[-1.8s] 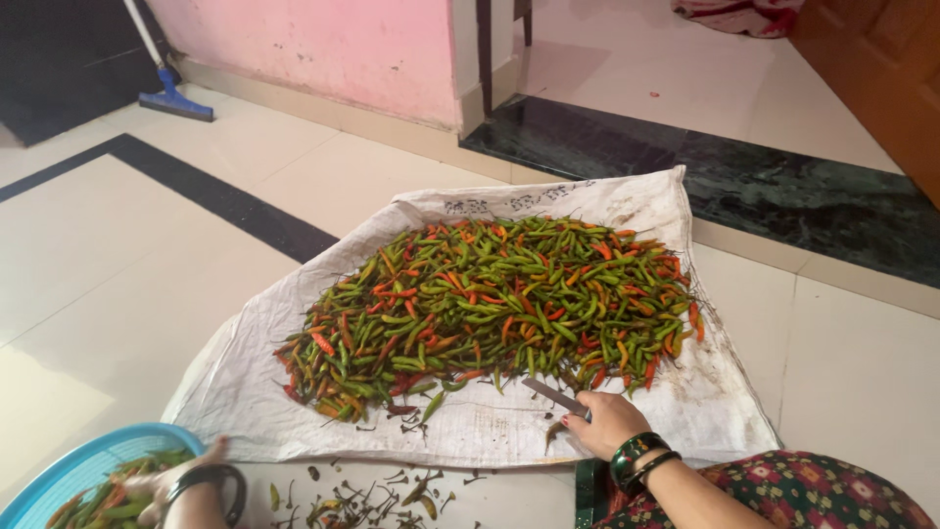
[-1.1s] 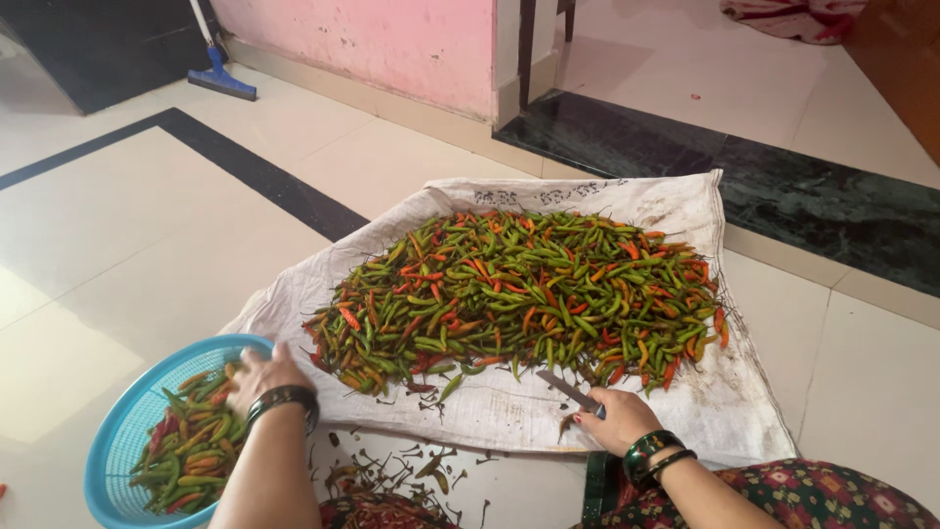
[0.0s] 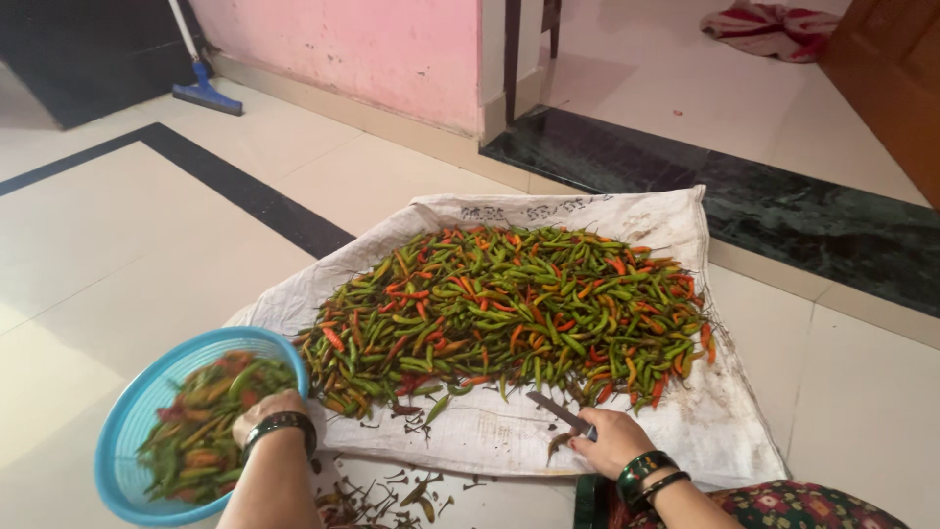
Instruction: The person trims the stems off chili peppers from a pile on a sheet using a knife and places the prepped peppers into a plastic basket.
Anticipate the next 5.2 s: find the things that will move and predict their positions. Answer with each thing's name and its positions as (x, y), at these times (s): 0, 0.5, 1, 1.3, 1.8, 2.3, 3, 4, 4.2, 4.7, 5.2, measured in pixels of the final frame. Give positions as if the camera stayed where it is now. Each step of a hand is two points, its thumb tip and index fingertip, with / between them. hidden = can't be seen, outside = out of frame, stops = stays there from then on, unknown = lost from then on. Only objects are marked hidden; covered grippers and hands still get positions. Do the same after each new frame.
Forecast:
knife with blue handle: (570, 419) (574, 406) (550, 381) (528, 381) (563, 386) (591, 384) (556, 387) (564, 403) (564, 393) (550, 402) (554, 405)
blue plastic basket: (201, 426) (214, 393) stops
handful of chili peppers: hidden hidden (509, 399) (522, 396) (507, 391) (513, 388) (528, 402) (511, 401) (497, 390) (532, 416) (519, 394)
left hand: (297, 392)/(296, 394) (456, 386)/(455, 393) (517, 402)/(511, 394) (533, 410)/(526, 397) (514, 402)/(508, 397) (516, 389)/(517, 389) (543, 407)/(544, 403) (514, 408)/(515, 406) (503, 398)/(505, 398) (534, 415)/(527, 422) (526, 392)/(530, 394)
right hand: (574, 440)/(580, 430) (583, 427)/(582, 413) (550, 399)/(552, 414) (540, 395)/(540, 420) (564, 400)/(577, 412) (596, 413)/(594, 398) (556, 396)/(558, 417) (566, 432)/(565, 423) (559, 425)/(554, 413) (545, 422)/(547, 413) (553, 424)/(552, 430)

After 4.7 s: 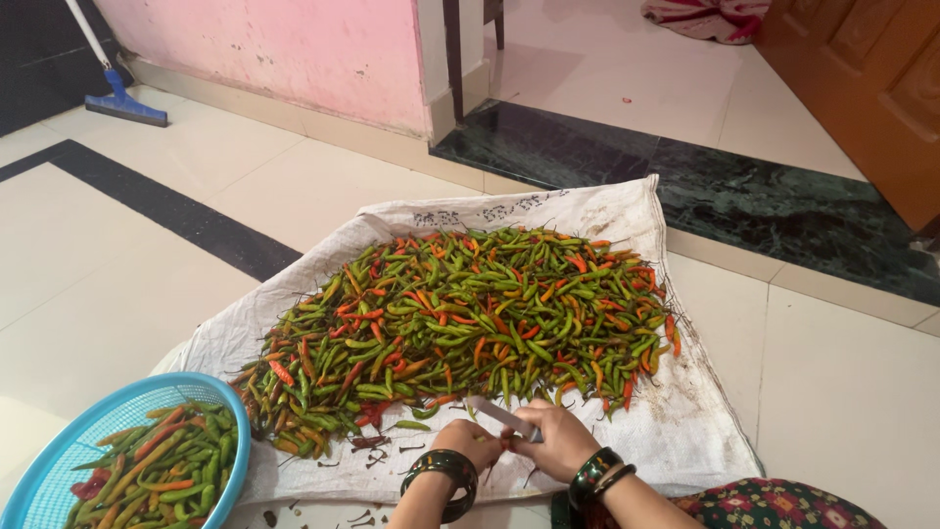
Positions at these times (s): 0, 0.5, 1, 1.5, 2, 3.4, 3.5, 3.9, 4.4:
knife with blue handle: (514, 423) (519, 423) (516, 425) (516, 417) (535, 402) (527, 418) (531, 405) (497, 421) (514, 382)
handful of chili peppers: (496, 438) (481, 417) (492, 417) (447, 412) (439, 408) (445, 406) (442, 408) (459, 432) (484, 407)
left hand: (499, 438)/(492, 445) (488, 414)/(493, 416) (491, 409)/(499, 409) (454, 408)/(456, 412) (447, 408)/(456, 400) (448, 404)/(448, 406) (445, 406)/(451, 407) (469, 431)/(469, 440) (492, 398)/(491, 404)
right hand: (510, 447)/(512, 435) (520, 445)/(519, 450) (512, 413)/(503, 439) (523, 432)/(530, 422) (536, 430)/(543, 426) (546, 426)/(542, 419) (536, 421)/(539, 415) (494, 444)/(508, 437) (528, 388)/(525, 402)

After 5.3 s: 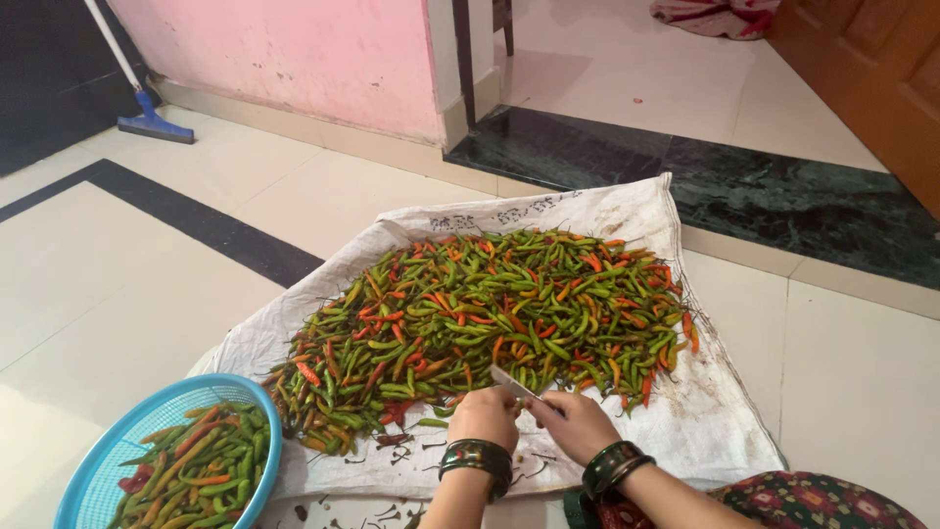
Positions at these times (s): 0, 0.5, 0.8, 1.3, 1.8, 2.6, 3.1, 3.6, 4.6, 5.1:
knife with blue handle: (524, 392) (518, 387) (514, 393) (534, 407) (535, 435) (453, 492) (526, 450) (450, 486) (419, 458) (496, 440)
handful of chili peppers: (510, 404) (508, 407) (508, 409) (370, 384) (158, 468) hidden hidden hidden hidden hidden
left hand: (513, 409)/(511, 405) (515, 411)/(515, 407) (517, 414)/(520, 408) (390, 381)/(389, 385) (207, 440)/(153, 456) (452, 361)/(437, 348) (432, 356)/(416, 343) (381, 337)/(379, 326) (347, 348)/(345, 343) (363, 463)/(356, 458)
right hand: (531, 404)/(541, 420) (528, 401)/(534, 424) (524, 401)/(543, 430) (529, 415)/(545, 422) (566, 454)/(554, 432) (488, 498)/(473, 485) (547, 470)/(538, 464) (490, 481)/(469, 475) (436, 474)/(430, 460) (523, 446)/(507, 435)

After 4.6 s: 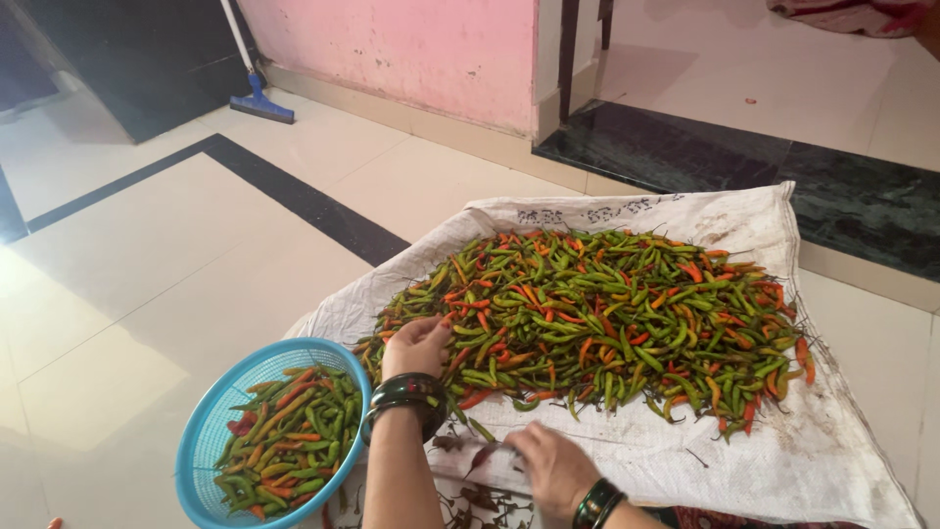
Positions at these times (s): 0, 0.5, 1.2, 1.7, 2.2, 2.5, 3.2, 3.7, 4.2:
knife with blue handle: (502, 447) (583, 443) (593, 443) (599, 436) (672, 387) (627, 402) (624, 400) (681, 381) (642, 392)
handful of chili peppers: hidden hidden hidden hidden hidden (518, 411) (595, 419) (578, 403) (579, 412)
left hand: (448, 330)/(443, 325) (448, 442)/(439, 436) (455, 464)/(436, 453) (495, 423)/(494, 414) (500, 419)/(498, 419) (526, 426)/(520, 416) (617, 425)/(613, 426) (600, 408)/(590, 411) (592, 417)/(599, 420)
right hand: (519, 465)/(513, 451) (612, 453)/(596, 439) (624, 461)/(607, 446) (615, 451)/(612, 438) (678, 420)/(684, 415) (632, 423)/(642, 420) (642, 417)/(660, 426) (687, 401)/(696, 399) (652, 417)/(659, 412)

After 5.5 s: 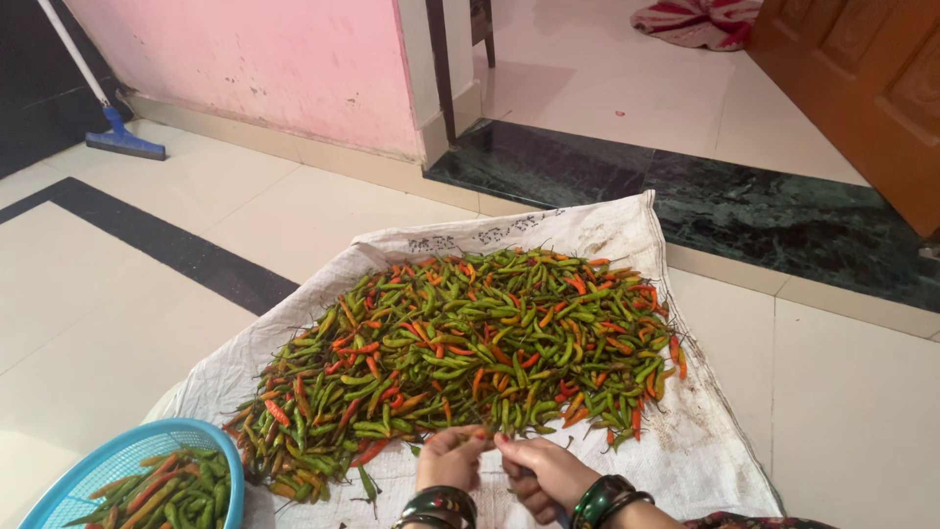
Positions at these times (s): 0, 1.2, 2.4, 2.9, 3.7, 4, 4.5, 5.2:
knife with blue handle: (508, 441) (507, 436) (522, 424) (529, 454) (540, 465) (416, 369) (521, 443) (549, 421)
handful of chili peppers: (470, 438) (487, 447) (474, 429) (272, 420) hidden hidden hidden hidden
handful of green chili peppers: hidden hidden hidden (441, 491) (414, 478) (450, 470) (494, 465) (458, 446)
left hand: (480, 433)/(485, 430) (498, 441)/(498, 443) (478, 428)/(488, 424) (273, 411)/(280, 408) (437, 490)/(436, 483) (464, 485)/(456, 473) (506, 468)/(498, 454) (468, 459)/(462, 448)
right hand: (506, 433)/(521, 470) (504, 442)/(516, 478) (526, 437)/(545, 463) (544, 481)/(535, 466) (564, 491)/(563, 479) (418, 426)/(426, 414) (528, 461)/(536, 482) (561, 453)/(562, 430)

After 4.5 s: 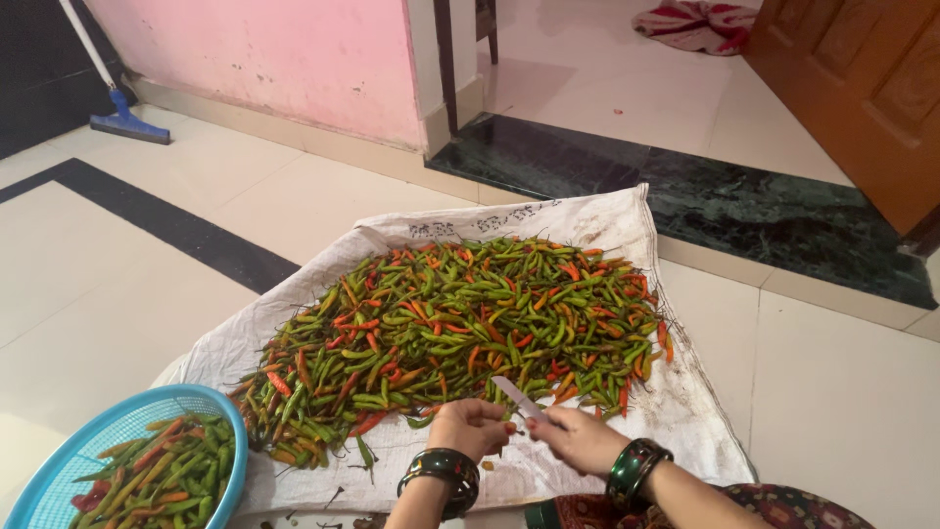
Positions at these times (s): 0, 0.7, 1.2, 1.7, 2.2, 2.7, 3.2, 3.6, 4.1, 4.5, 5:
knife with blue handle: (526, 404) (552, 388) (528, 385) (530, 384) (538, 358) (527, 410) (524, 388) (508, 393) (523, 364) (548, 394) (531, 390)
handful of green chili peppers: (501, 422) (466, 408) (480, 408) (487, 400) (496, 403) (494, 409) (492, 401) (491, 400) (490, 401) (479, 397) (488, 406)
left hand: (511, 425)/(504, 414) (475, 421)/(469, 412) (497, 407)/(496, 412) (492, 397)/(497, 396) (508, 403)/(504, 401) (509, 415)/(500, 415) (505, 404)/(508, 403) (508, 403)/(511, 407) (502, 403)/(505, 406) (479, 402)/(490, 392) (504, 410)/(503, 404)
right hand: (532, 420)/(538, 440) (562, 417)/(564, 398) (525, 414)/(533, 404) (534, 397)/(540, 417) (542, 372)/(554, 392) (543, 423)/(540, 415) (514, 411)/(528, 424) (515, 399)/(522, 430) (535, 381)/(551, 403) (556, 417)/(562, 407) (515, 420)/(517, 420)

